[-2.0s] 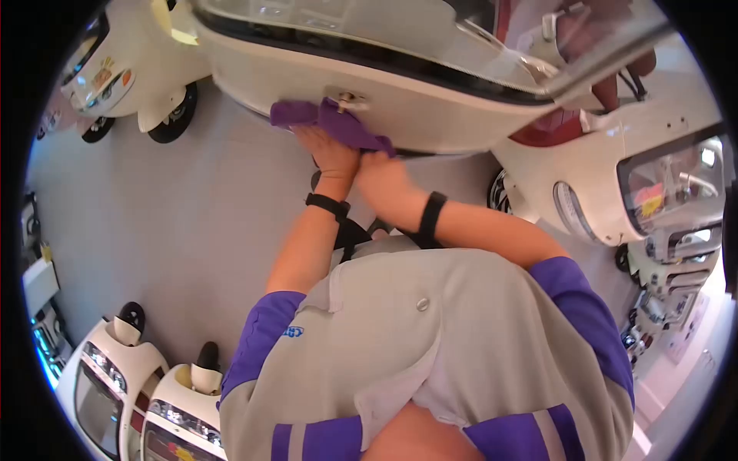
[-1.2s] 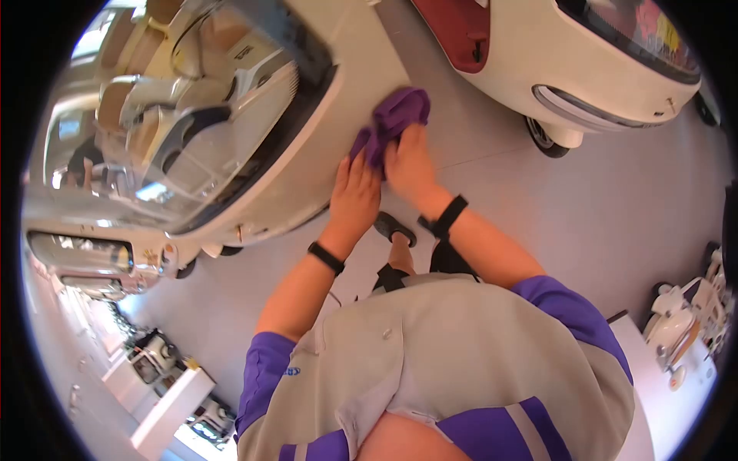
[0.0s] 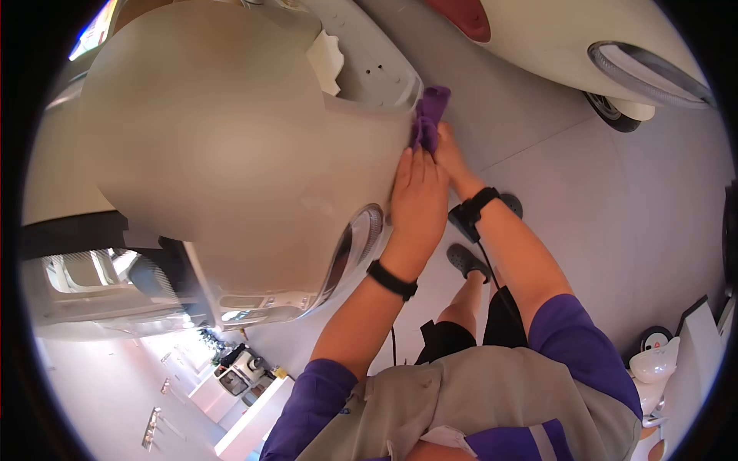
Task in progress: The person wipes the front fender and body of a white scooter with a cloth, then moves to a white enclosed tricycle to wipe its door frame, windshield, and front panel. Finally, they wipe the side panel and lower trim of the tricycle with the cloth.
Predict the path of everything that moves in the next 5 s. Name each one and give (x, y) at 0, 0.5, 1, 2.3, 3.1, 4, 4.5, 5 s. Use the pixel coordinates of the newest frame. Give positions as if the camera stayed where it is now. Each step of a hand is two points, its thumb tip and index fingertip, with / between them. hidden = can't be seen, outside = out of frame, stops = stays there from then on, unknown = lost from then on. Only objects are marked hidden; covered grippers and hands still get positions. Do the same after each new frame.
purple cleaning cloth: (429, 115) (427, 148) (429, 191) (335, 287) (344, 275) (382, 226) (391, 203) (401, 234)
left hand: (435, 182)/(434, 170) (420, 234)/(420, 216) (423, 229)/(421, 225) (334, 285)/(326, 288) (336, 272)/(329, 277) (371, 235)/(359, 226) (395, 219)/(383, 208) (409, 250)/(403, 243)
right hand: (423, 132)/(418, 127) (415, 168)/(423, 132) (423, 202)/(426, 181) (345, 285)/(332, 290) (354, 274)/(343, 282) (380, 226)/(379, 207) (391, 193)/(387, 180) (419, 244)/(413, 239)

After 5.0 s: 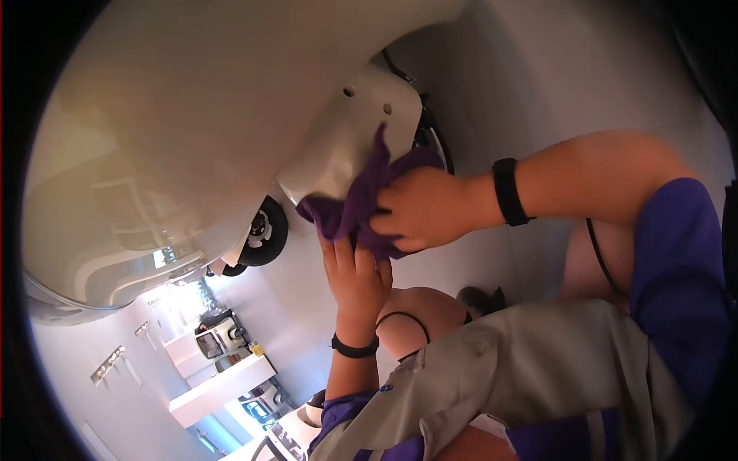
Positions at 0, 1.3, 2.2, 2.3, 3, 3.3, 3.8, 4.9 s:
purple cleaning cloth: (362, 205) (283, 190) (297, 180) (295, 177) (291, 177) (294, 184) (314, 203) (332, 161)
left hand: (377, 248)/(361, 227) (313, 221)/(288, 196) (320, 170)/(294, 150) (330, 161)/(309, 144) (304, 170)/(298, 151) (319, 182)/(315, 163) (323, 232)/(298, 204) (333, 199)/(323, 171)
right hand: (398, 240)/(387, 223) (291, 189)/(266, 161) (295, 220)/(269, 193) (305, 230)/(278, 210) (296, 210)/(276, 195) (324, 238)/(308, 227) (372, 232)/(340, 218) (325, 141)/(299, 100)

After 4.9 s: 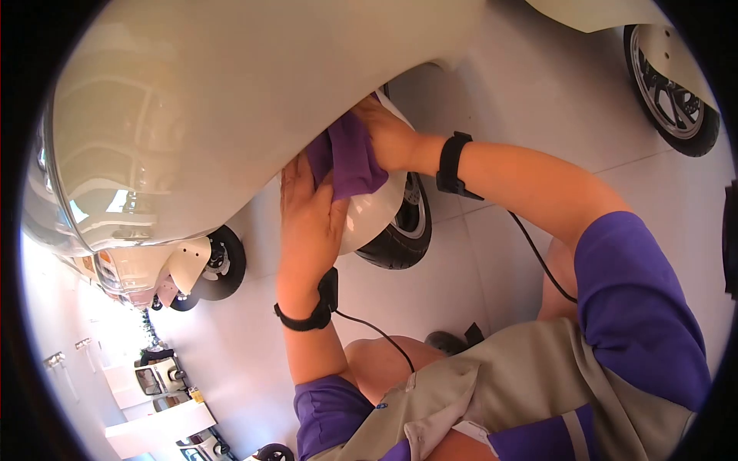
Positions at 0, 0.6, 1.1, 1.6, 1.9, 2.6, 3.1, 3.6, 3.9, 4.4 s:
purple cleaning cloth: (348, 156) (353, 151) (355, 185) (213, 248) (170, 199) (146, 243) (162, 250) (193, 240) (184, 262) (131, 259)
left hand: (346, 188)/(342, 159) (351, 213)/(338, 185) (354, 238)/(340, 214) (230, 277)/(199, 273) (221, 241)/(189, 243) (200, 244)/(185, 244) (217, 252)/(207, 255) (229, 218)/(220, 218) (193, 259)/(167, 259) (183, 264)/(156, 262)
right hand: (341, 140)/(327, 95) (375, 145)/(368, 114) (361, 196)/(354, 159) (209, 211)/(172, 85) (235, 232)/(179, 260) (187, 266)/(162, 276) (205, 265)/(181, 267) (215, 255)/(210, 252) (215, 266)/(189, 271) (140, 273)/(114, 269)

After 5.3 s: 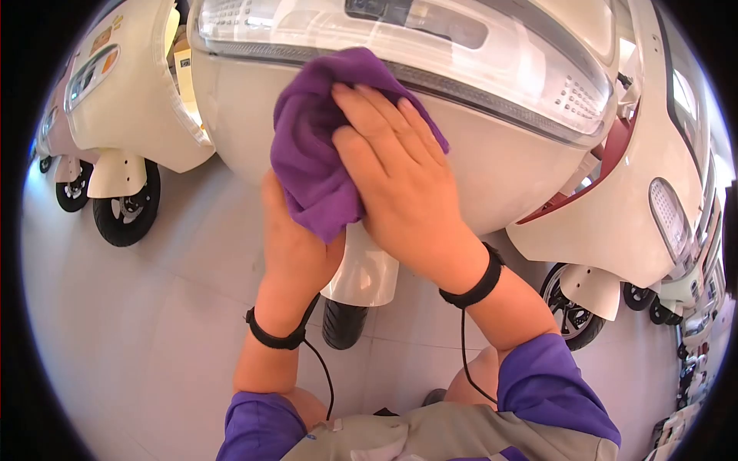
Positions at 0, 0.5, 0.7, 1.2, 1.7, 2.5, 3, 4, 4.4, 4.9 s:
purple cleaning cloth: (323, 136) (405, 158) (336, 134) (382, 158) (396, 174) (294, 172) (219, 175) (200, 146) (235, 122) (521, 172)
left hand: (333, 204)/(333, 160) (364, 213)/(366, 168) (320, 191)/(311, 154) (337, 210)/(348, 166) (310, 212)/(323, 176) (307, 211)/(266, 179) (264, 199)/(248, 183) (247, 184)/(229, 162) (272, 186)/(252, 151) (470, 209)/(501, 150)
right hand: (360, 169)/(347, 139) (431, 174)/(432, 143) (378, 164)/(368, 132) (415, 177)/(411, 148) (406, 197)/(415, 155) (306, 210)/(286, 181) (231, 199)/(225, 186) (208, 177)/(207, 155) (253, 173)/(238, 145) (527, 199)/(539, 172)

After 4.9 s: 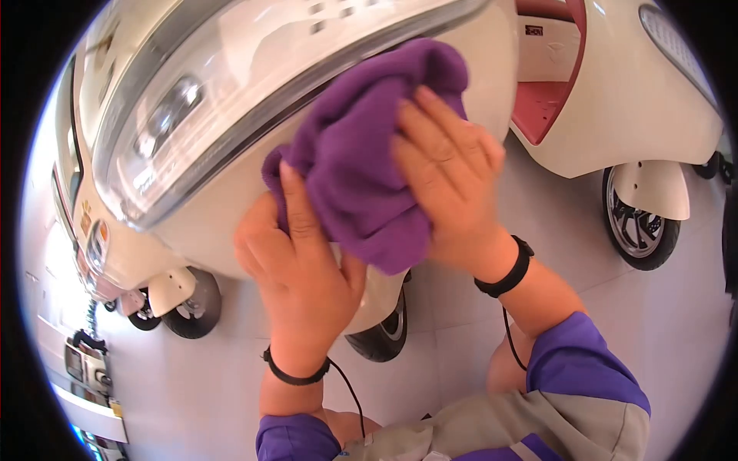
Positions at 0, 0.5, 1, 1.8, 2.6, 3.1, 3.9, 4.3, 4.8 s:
purple cleaning cloth: (364, 152) (468, 73) (505, 110) (518, 87) (501, 163) (492, 174) (485, 205) (451, 238) (349, 270)
left hand: (345, 231)/(294, 164) (439, 143)/(437, 98) (486, 157)/(489, 119) (496, 131)/(499, 112) (489, 207)/(483, 192) (483, 219)/(481, 208) (445, 263)/(447, 247) (420, 289)/(422, 275) (329, 273)/(325, 264)
right hand: (398, 180)/(385, 134) (471, 122)/(489, 53) (489, 142)/(497, 94) (502, 103)/(510, 71) (494, 164)/(502, 148) (489, 177)/(490, 161) (473, 201)/(479, 175) (455, 236)/(462, 208) (338, 282)/(329, 260)

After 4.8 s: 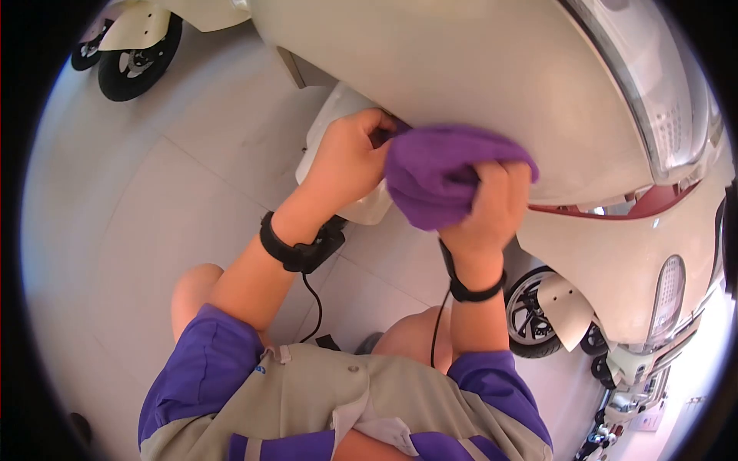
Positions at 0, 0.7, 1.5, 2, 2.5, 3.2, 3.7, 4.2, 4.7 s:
purple cleaning cloth: (444, 171) (283, 78) (251, 58) (248, 54) (429, 40) (682, 68) hidden (711, 137) hidden
left hand: (399, 147)/(398, 134) (242, 61)/(243, 56) (265, 59)/(266, 53) (252, 39)/(257, 29) (412, 130)/(419, 87) unknown
right hand: (436, 173)/(469, 154) (316, 114)/(285, 79) (259, 101)/(256, 86) (235, 107)/(229, 73) (420, 166)/(406, 164) (702, 144)/(706, 127) unknown

